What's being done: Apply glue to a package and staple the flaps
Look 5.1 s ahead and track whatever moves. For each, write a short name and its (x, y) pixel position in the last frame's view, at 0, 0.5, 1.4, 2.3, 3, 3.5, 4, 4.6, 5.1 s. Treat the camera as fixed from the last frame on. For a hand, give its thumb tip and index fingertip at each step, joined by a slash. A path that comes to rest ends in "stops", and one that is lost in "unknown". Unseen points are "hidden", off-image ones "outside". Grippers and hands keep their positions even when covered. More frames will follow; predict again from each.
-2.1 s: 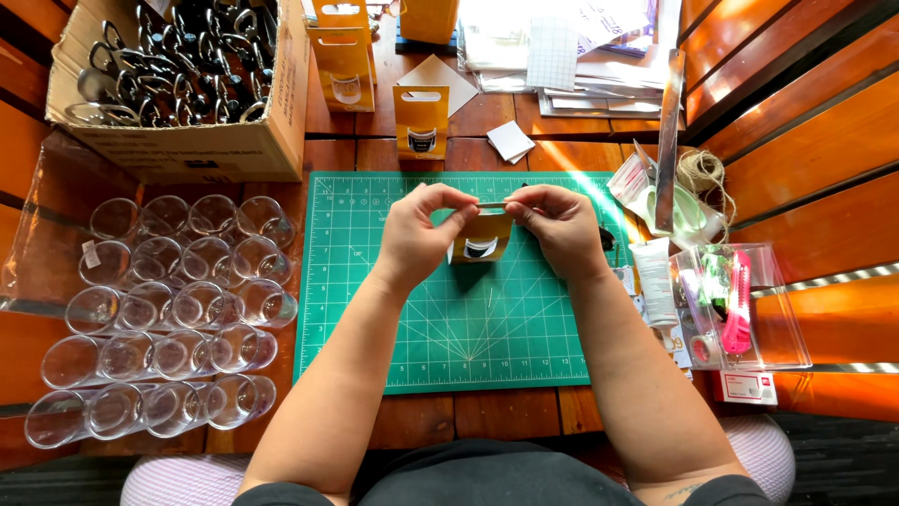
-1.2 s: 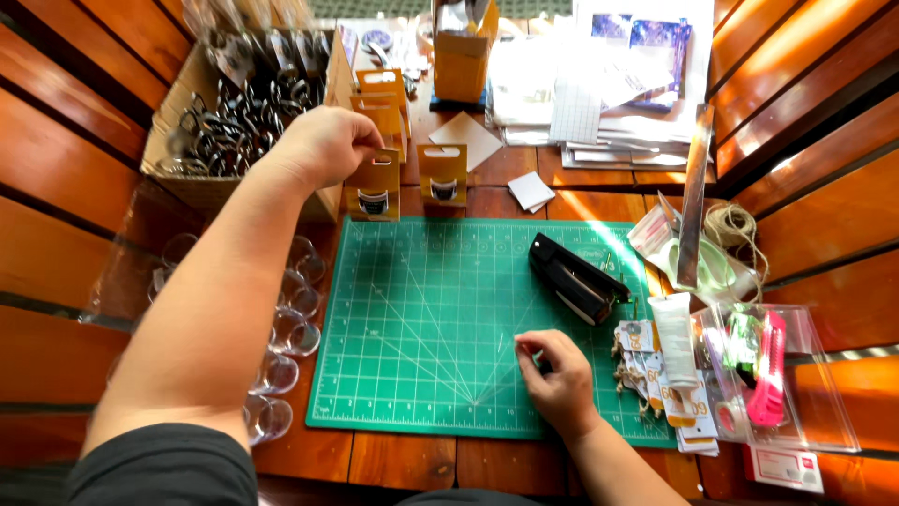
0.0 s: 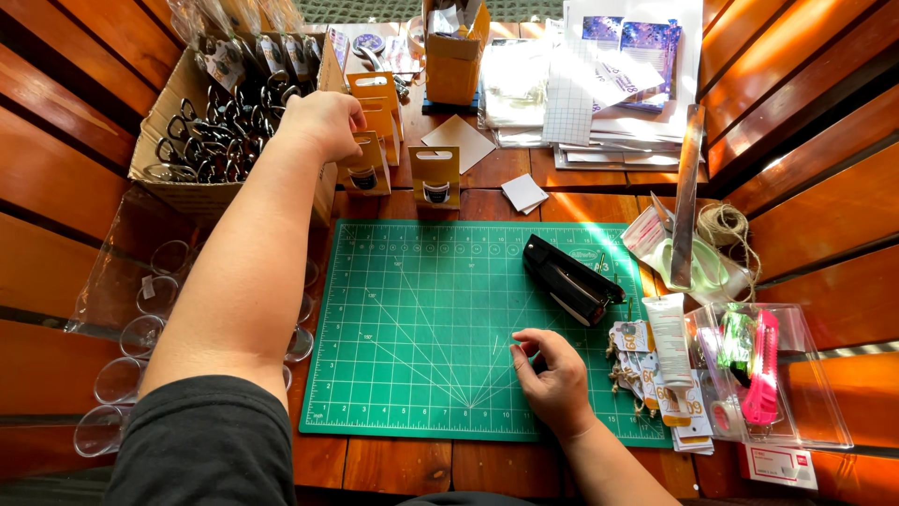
yellow cardboard package: (435, 179) (441, 179) (487, 285) (487, 279) (485, 279) (479, 278) (471, 280) (467, 280) (463, 281)
black stapler: (570, 281) (570, 281) (570, 281) (570, 281) (568, 238) (498, 225) (488, 239) (478, 244) (479, 252)
left hand: (360, 148)/(363, 131) (433, 171)/(427, 154) (494, 260)/(488, 252) (482, 267)/(478, 262) (478, 265)/(475, 260) (476, 264)/(472, 262) (476, 263)/(470, 262) stops
right hand: (515, 348)/(514, 339) (515, 349)/(515, 342) (508, 268)/(507, 244) (521, 266)/(525, 251) (578, 245)/(589, 225) (508, 223)/(540, 205) (507, 235)/(540, 207) (507, 246)/(527, 215) (501, 256)/(519, 226)

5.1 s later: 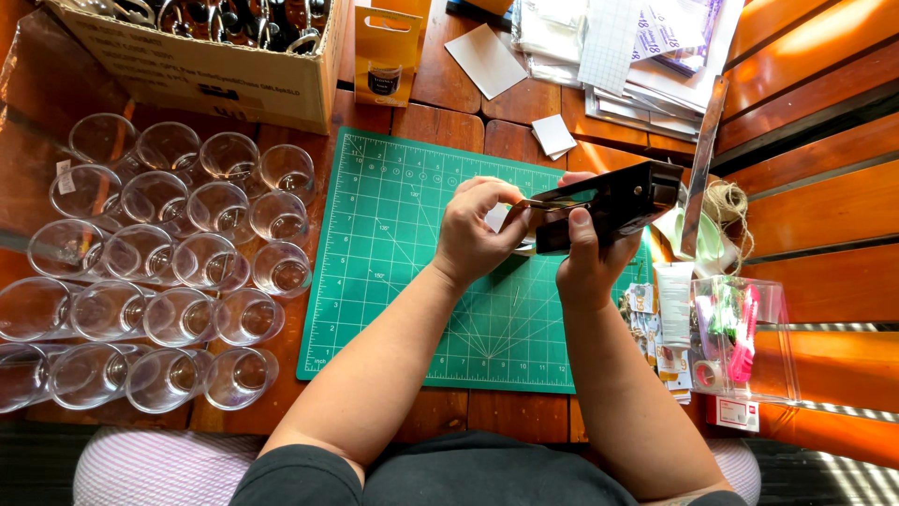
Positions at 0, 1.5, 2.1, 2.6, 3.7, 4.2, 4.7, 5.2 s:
right hand: (579, 208)/(603, 178) (568, 195)/(600, 178) (558, 195)/(594, 175) (583, 200)/(616, 177) (565, 195)/(602, 181) (579, 201)/(611, 183) (573, 197)/(605, 184) (570, 197)/(607, 183)

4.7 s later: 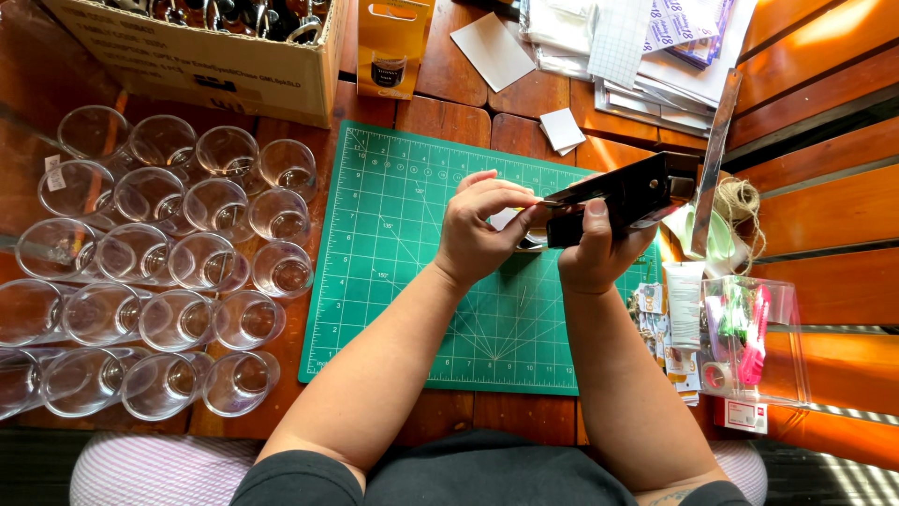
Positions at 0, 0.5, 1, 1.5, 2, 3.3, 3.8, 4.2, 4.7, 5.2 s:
yellow cardboard package: (528, 228) (528, 228) (532, 229) (530, 229) (532, 226) (541, 230) (524, 222) (504, 161) (458, 57) (453, 54)
black stapler: (621, 198) (620, 198) (623, 201) (613, 199) (605, 193) (631, 368) (639, 375) (630, 370) (629, 362) (629, 363)
left hand: (541, 208)/(537, 206) (539, 206)/(536, 206) (551, 219)/(544, 201) (562, 252)/(561, 192) (563, 262)/(560, 177) (557, 218)/(558, 215) (538, 205)/(533, 200) (524, 122)/(522, 122) (461, 18)/(464, 24) (463, 1)/(461, 7)
right hand: (587, 195)/(620, 181) (583, 195)/(623, 180) (590, 196)/(627, 173) (603, 204)/(627, 177) (575, 197)/(601, 172) (645, 374)/(622, 336) (657, 380)/(632, 343) (641, 376)/(622, 341) (638, 369)/(617, 333) (640, 367)/(620, 332)

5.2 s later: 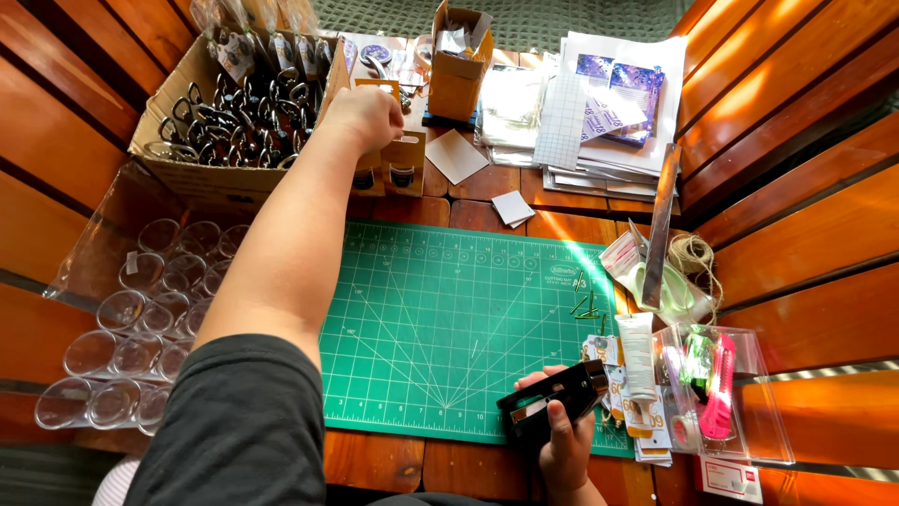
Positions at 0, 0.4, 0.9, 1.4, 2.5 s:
black stapler: (553, 402) (559, 406) (577, 375) (739, 375) (754, 376)
left hand: (401, 129)/(402, 133) (467, 292)/(467, 292) (467, 310)/(464, 310) stops
right hand: (555, 402)/(547, 374) (572, 408)/(554, 374) (614, 359)/(579, 345) (712, 397)/(760, 350) (630, 245)/(647, 232)

